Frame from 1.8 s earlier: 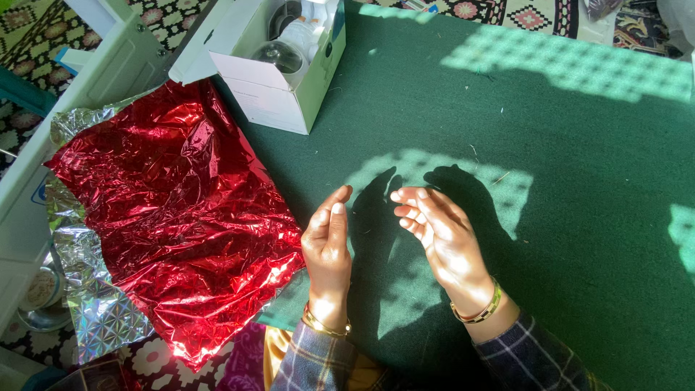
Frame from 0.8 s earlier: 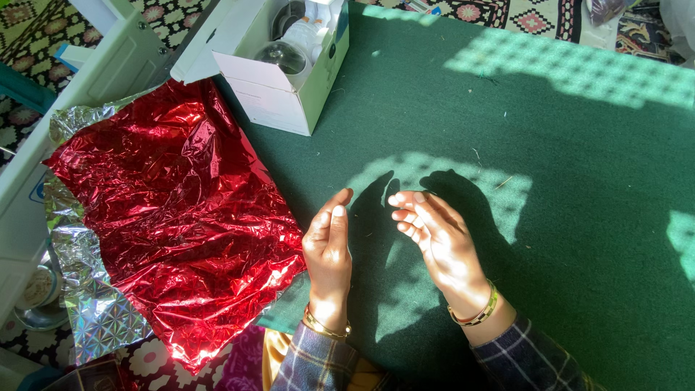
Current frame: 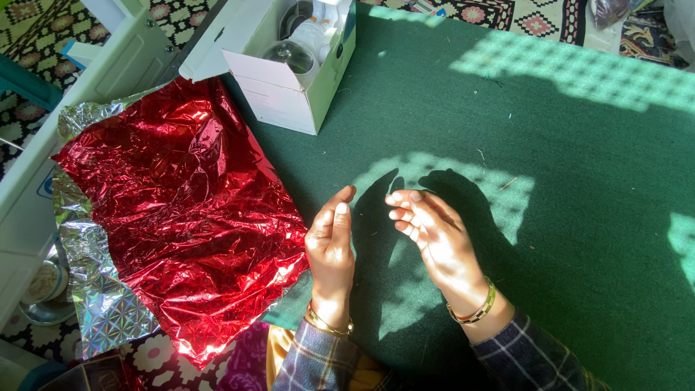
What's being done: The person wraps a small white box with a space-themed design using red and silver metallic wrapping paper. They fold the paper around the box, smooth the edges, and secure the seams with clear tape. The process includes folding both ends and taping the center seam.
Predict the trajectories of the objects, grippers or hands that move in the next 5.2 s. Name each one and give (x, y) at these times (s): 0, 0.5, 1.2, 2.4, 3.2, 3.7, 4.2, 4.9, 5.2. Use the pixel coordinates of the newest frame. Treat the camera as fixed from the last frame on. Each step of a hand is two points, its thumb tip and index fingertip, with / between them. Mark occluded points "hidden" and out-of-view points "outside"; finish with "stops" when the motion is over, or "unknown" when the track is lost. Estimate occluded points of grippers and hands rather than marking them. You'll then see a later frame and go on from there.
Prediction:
white box with space-themed design: (296, 66) (296, 66) (296, 66) (297, 58) (365, 136) (378, 155) (393, 154) stops
left hand: (343, 208)/(348, 192) (337, 211)/(340, 194) (248, 233)/(235, 206) (289, 185)/(275, 160) (309, 192)/(306, 167) (251, 196)/(224, 178) (348, 189)/(348, 166) (435, 232)/(445, 204) (436, 238)/(445, 207)
right hand: (418, 200)/(399, 198) (394, 198)/(376, 199) (294, 276)/(281, 228) (305, 107)/(326, 59) (417, 204)/(421, 192) (418, 227)/(426, 196) (441, 195)/(449, 167) (439, 164)/(445, 137) (447, 159)/(451, 137)

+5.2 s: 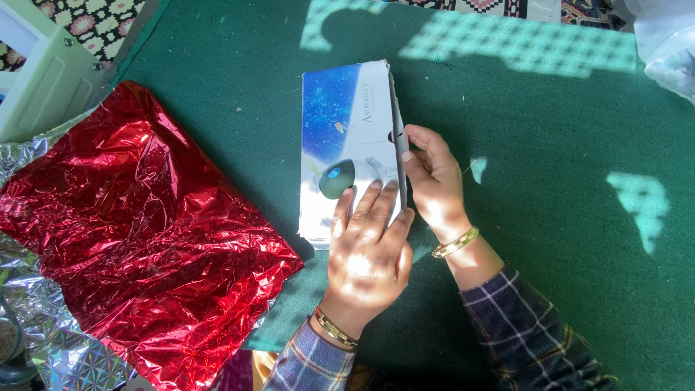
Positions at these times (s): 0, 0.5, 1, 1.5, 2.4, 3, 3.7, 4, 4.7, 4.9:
left hand: (404, 241)/(408, 208) (421, 227)/(405, 195) (418, 222)/(403, 192) (412, 222)/(399, 194) (332, 190)/(299, 159) (340, 201)/(327, 166) (339, 204)/(324, 168) (339, 203)/(325, 169) (346, 206)/(297, 169) (333, 205)/(289, 176)
right hand: (405, 153)/(407, 129) (402, 156)/(404, 131) (400, 150)/(402, 128) (402, 147)/(396, 131) (402, 157)/(401, 135) (398, 139)/(392, 135) (387, 135)/(385, 135) (384, 135)/(387, 133) (389, 138)/(384, 134) (397, 165)/(389, 140)

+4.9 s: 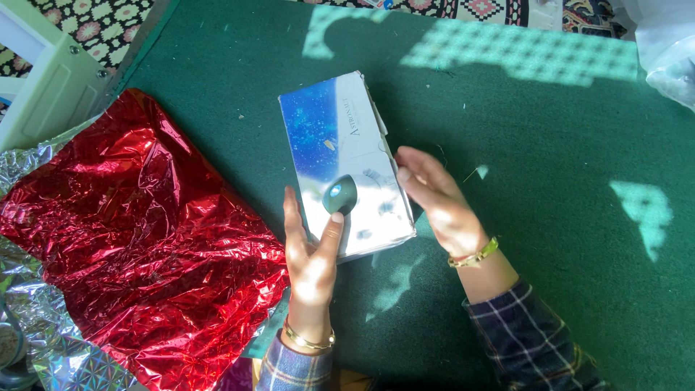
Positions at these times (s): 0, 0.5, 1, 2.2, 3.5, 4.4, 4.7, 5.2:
white box with space-themed design: (346, 165) (418, 166) (521, 170) (548, 172) outside (691, 189) stops
left hand: (337, 215)/(292, 185) (393, 217)/(362, 169) (465, 219)/(433, 169) (488, 217)/(454, 168) (686, 210)/(616, 168) (388, 209)/(387, 188) (323, 221)/(320, 198) (178, 284)/(151, 272)
right hand: (401, 175)/(393, 150) (424, 224)/(433, 162) (524, 206)/(522, 168) (530, 192)/(542, 160) outside (394, 210)/(392, 183) (334, 222)/(327, 194) (258, 319)/(242, 245)

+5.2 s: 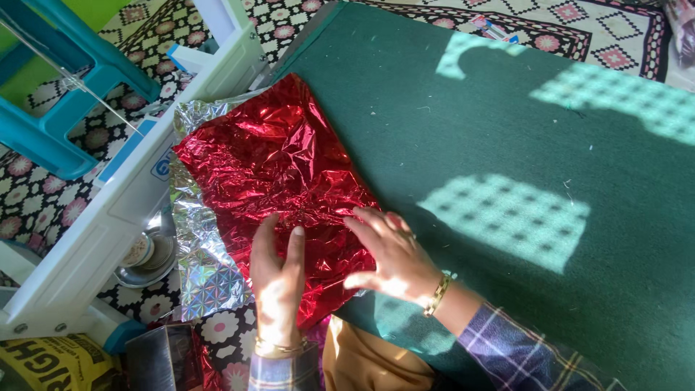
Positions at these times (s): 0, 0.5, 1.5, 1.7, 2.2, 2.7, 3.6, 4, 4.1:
red and silver metallic wrapping paper: (274, 199) (282, 194) (444, 180) (459, 185) (451, 186) (437, 195) (429, 190) (435, 196) (429, 193)
left hand: (296, 230)/(274, 216) (259, 236)/(223, 223) (436, 256)/(421, 228) (426, 267)/(411, 242) (381, 242)/(369, 221) (459, 252)/(436, 213) (334, 245)/(304, 217) (468, 305)/(470, 286) (472, 306)/(474, 288)
right hand: (345, 283)/(349, 216) (370, 243)/(359, 231) (630, 220)/(610, 222) (651, 239)/(635, 239) (688, 289)/outside (500, 228)/(530, 192) (612, 233)/(650, 214) (608, 269)/(624, 254) (636, 272)/(656, 260)

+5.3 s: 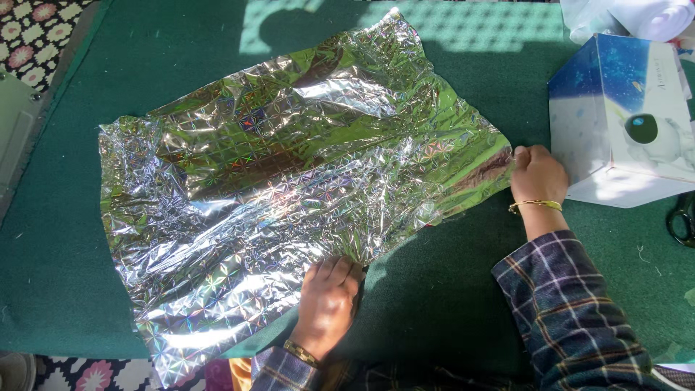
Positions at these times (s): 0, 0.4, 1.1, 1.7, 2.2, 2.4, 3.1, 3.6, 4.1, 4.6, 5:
red and silver metallic wrapping paper: (291, 187) (295, 186) (310, 190) (313, 175) (297, 171) (291, 174) (296, 184) (294, 181) stops
left hand: (354, 283)/(360, 264) (367, 279)/(355, 252) (373, 223)/(387, 210) (419, 252)/(422, 219) (416, 246)/(417, 195) (417, 225)/(421, 198) (453, 220)/(469, 207) (428, 226)/(435, 228) (439, 236)/(464, 206) (435, 232)/(467, 209) (452, 249)/(468, 201)
right hand: (520, 150)/(523, 156) (437, 178)/(452, 146) (379, 165)/(380, 130) (341, 136)/(351, 93) (390, 97)/(395, 76) (439, 164)/(438, 155) (485, 228)/(480, 229) stops

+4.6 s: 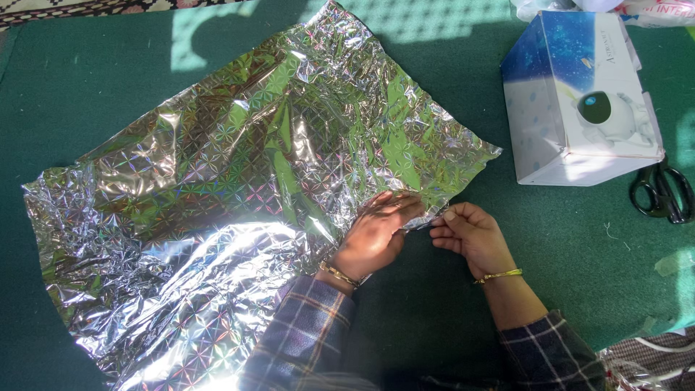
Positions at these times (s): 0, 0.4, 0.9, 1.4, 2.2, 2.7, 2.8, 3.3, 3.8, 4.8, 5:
left hand: (396, 231)/(424, 204) (415, 246)/(424, 196) (420, 227)/(419, 182) (392, 218)/(404, 195) (402, 239)/(399, 198) stops
right hand: (450, 213)/(443, 216) (448, 214)/(442, 219) (536, 173)/(539, 165) (500, 190)/(503, 181) (410, 217)/(409, 211) (410, 223)/(408, 221) (414, 221)/(405, 208) (419, 212)/(417, 209) (403, 214)/(402, 210) (414, 232)/(413, 218) (421, 241)/(424, 231)

